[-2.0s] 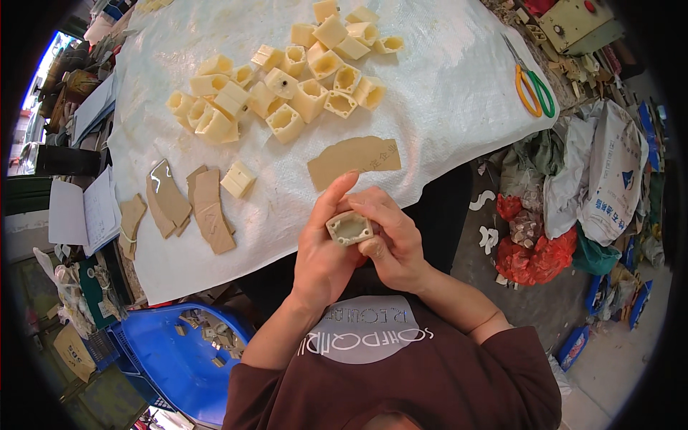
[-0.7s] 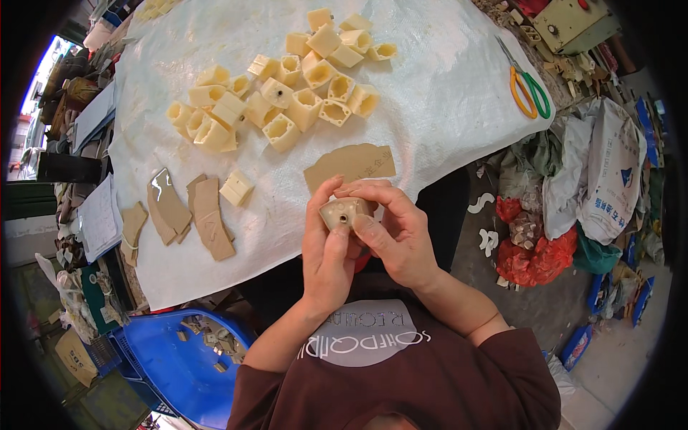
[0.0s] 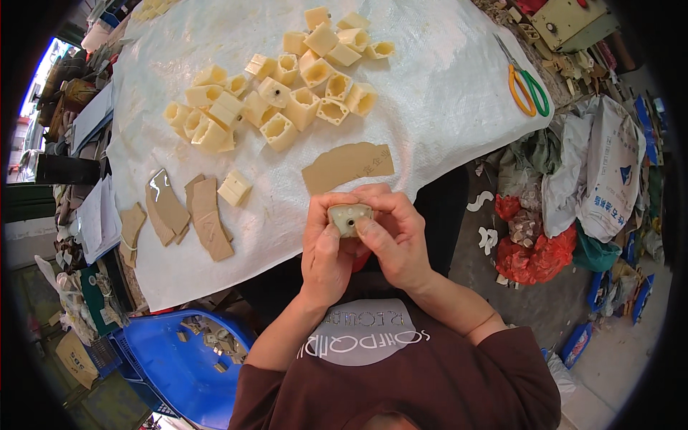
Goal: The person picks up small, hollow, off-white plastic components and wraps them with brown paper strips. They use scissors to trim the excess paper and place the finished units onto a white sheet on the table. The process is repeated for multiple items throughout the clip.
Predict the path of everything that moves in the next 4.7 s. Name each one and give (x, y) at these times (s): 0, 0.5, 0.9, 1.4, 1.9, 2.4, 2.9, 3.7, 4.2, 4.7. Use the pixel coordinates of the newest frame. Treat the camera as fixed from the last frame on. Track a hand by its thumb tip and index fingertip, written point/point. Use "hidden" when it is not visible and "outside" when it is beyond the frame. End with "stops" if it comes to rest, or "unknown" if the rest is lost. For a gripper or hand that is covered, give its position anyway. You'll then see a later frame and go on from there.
brown-wrapped hollow plastic block: (349, 219) (344, 220) (337, 221) (337, 229) (355, 249) (357, 251) (359, 236) (280, 246) (215, 343) hidden
curved brown strip with printed marks: (347, 166) (347, 166) (347, 166) (347, 166) (347, 166) (347, 166) (347, 166) (347, 166) (334, 177) (347, 182)
left hand: (330, 225)/(347, 202) (316, 223)/(343, 205) (320, 220)/(333, 206) (314, 219)/(330, 212) (341, 253)/(360, 225) (347, 238)/(364, 219) (347, 228)/(365, 221) (257, 246)/(274, 230) (220, 336)/(209, 334) (209, 245)/(210, 218)
right hand: (362, 227)/(359, 206) (360, 229)/(352, 206) (350, 236)/(348, 211) (350, 242)/(346, 214) (357, 215)/(341, 218) (350, 232)/(341, 237) (365, 231)/(334, 220) (353, 206)/(349, 191) (346, 192)/(339, 177) (359, 197)/(346, 190)

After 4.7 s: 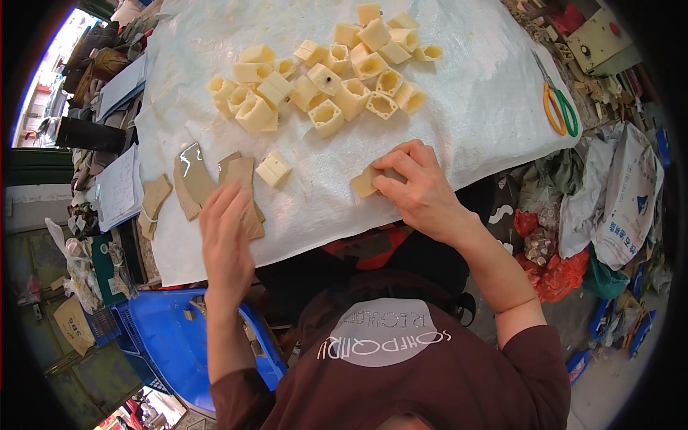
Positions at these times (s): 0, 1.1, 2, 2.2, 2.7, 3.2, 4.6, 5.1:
off-white hollow plastic block: (274, 170) (350, 217) (349, 205) (348, 196) (357, 219) (361, 224) (357, 222) (348, 221)
curved brown strip with printed marks: (385, 176) (408, 209) (398, 221) (424, 205) (402, 237) (399, 231) (401, 222) (397, 211)
left hand: (236, 226)/(242, 198) (370, 239)/(345, 194) (367, 220)/(345, 185) (368, 219)/(342, 180) (366, 243)/(353, 199) (367, 246)/(360, 203) (374, 244)/(354, 216) (367, 243)/(346, 216)
right hand: (394, 193)/(383, 184) (401, 220)/(401, 199) (380, 226)/(377, 205) (409, 208)/(410, 175) (396, 235)/(400, 224) (392, 230)/(399, 224) (394, 241)/(406, 205) (366, 287)/(368, 255)

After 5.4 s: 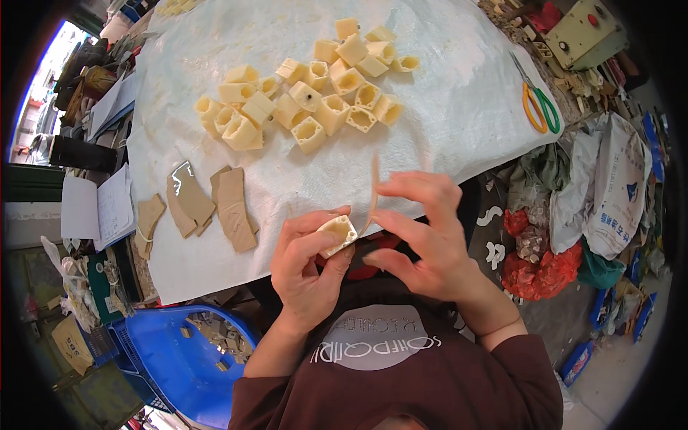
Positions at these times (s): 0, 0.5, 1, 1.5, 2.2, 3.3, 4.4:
off-white hollow plastic block: (337, 234) (349, 228) (333, 217) (353, 235) (358, 239) (358, 229) (361, 252)
curved brown strip with printed marks: (372, 212) (365, 244) (383, 252) (391, 239) (389, 236) (380, 229) (401, 223)
left hand: (354, 249)/(339, 235) (342, 242)/(339, 219) (321, 225)/(324, 199) (347, 252)/(345, 214) (352, 254)/(350, 216) (355, 240)/(349, 210) (360, 274)/(352, 256)
right hand: (376, 259)/(384, 228) (378, 256)/(383, 254) (372, 263)/(383, 252) (381, 249)/(389, 241) (378, 246)/(386, 238) (375, 254)/(373, 212) (396, 236)/(400, 229)

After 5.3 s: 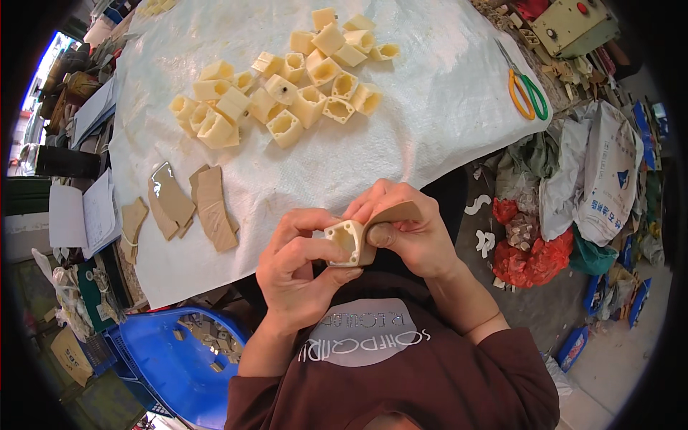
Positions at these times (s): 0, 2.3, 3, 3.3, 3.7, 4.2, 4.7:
off-white hollow plastic block: (347, 243) (346, 233) (345, 232) (356, 241) (346, 226) (349, 224) (342, 218)
curved brown strip with printed marks: (375, 226) (356, 225) (345, 234) (355, 243) (345, 227) (349, 225) (342, 219)
left hand: (362, 268)/(341, 254) (371, 247)/(345, 199) (363, 246)/(335, 216) (379, 258)/(339, 228) (367, 231)/(329, 218) (363, 223)/(338, 218) (363, 221)/(331, 216)
right hand: (367, 243)/(371, 225) (358, 259)/(375, 234) (368, 231)/(377, 231) (378, 228)/(352, 202) (375, 213)/(353, 196) (363, 220)/(348, 206) (340, 249)/(342, 189)

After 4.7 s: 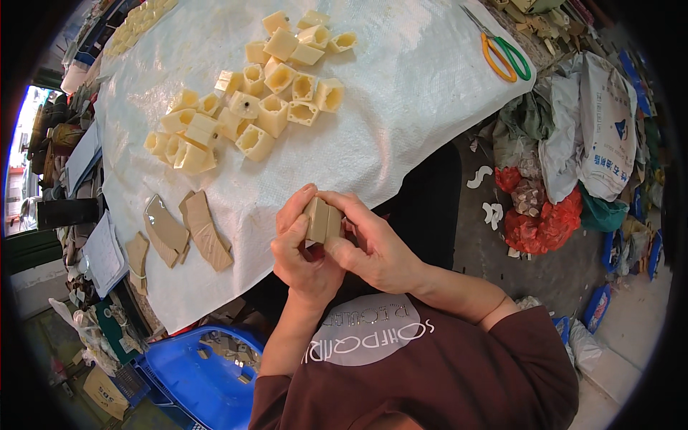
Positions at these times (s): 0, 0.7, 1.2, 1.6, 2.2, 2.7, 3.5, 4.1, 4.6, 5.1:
off-white hollow plastic block: (323, 221) (329, 228) (338, 234) (343, 235) (329, 237) (331, 245) (326, 232) (324, 202) (328, 219) (330, 222)
left hand: (346, 221)/(309, 223) (346, 257)/(311, 206) (323, 272)/(326, 183) (349, 265)/(349, 196) (331, 249)/(347, 213) (316, 233)/(328, 193) (261, 221)/(313, 174) (324, 221)/(315, 178) (304, 222)/(327, 191) (323, 235)/(323, 198)
right hand: (325, 253)/(319, 192) (356, 235)/(333, 206) (361, 256)/(316, 218) (339, 239)/(322, 211) (337, 240)/(321, 220) (336, 266)/(322, 223) (333, 270)/(323, 221) (340, 224)/(331, 194) (347, 218)/(333, 208) (354, 219)/(341, 199)

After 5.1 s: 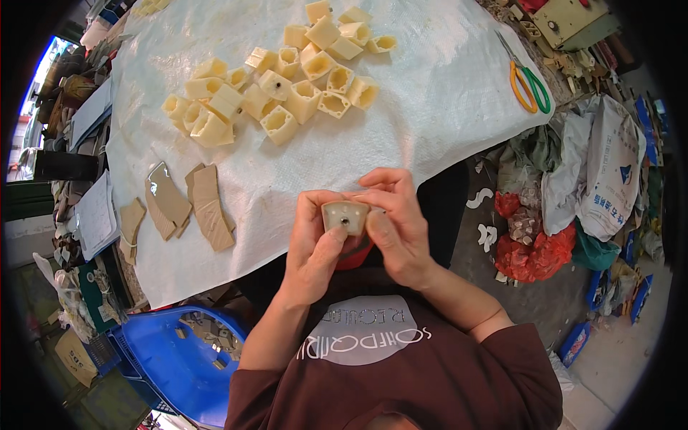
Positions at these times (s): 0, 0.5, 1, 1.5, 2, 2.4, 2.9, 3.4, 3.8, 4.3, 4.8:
off-white hollow plastic block: (345, 217) (364, 258) (358, 237) (363, 235) (356, 228) (355, 226) (191, 319) (191, 333) hidden hidden hidden
curved brown strip: (210, 209) (210, 209) (210, 209) (210, 209) (210, 209) (210, 209) (210, 209) (205, 206) (236, 222) (286, 200) (298, 200)
left hand: (336, 229)/(340, 192) (355, 247)/(367, 224) (350, 232)/(365, 207) (346, 222)/(367, 208) (331, 209)/(359, 195) (336, 206)/(356, 194) (193, 313)/(180, 310) (196, 326)/(176, 323) (267, 241)/(219, 186) (290, 215)/(270, 165) (304, 212)/(274, 162)
right hand: (370, 217)/(361, 195) (359, 231)/(356, 239) (367, 212)/(338, 214) (358, 208)/(342, 218) (379, 209)/(335, 205) (365, 217)/(337, 199) (270, 233)/(245, 222) (231, 228)/(209, 223) (243, 230)/(237, 219) (292, 212)/(295, 202) (302, 214)/(305, 209)

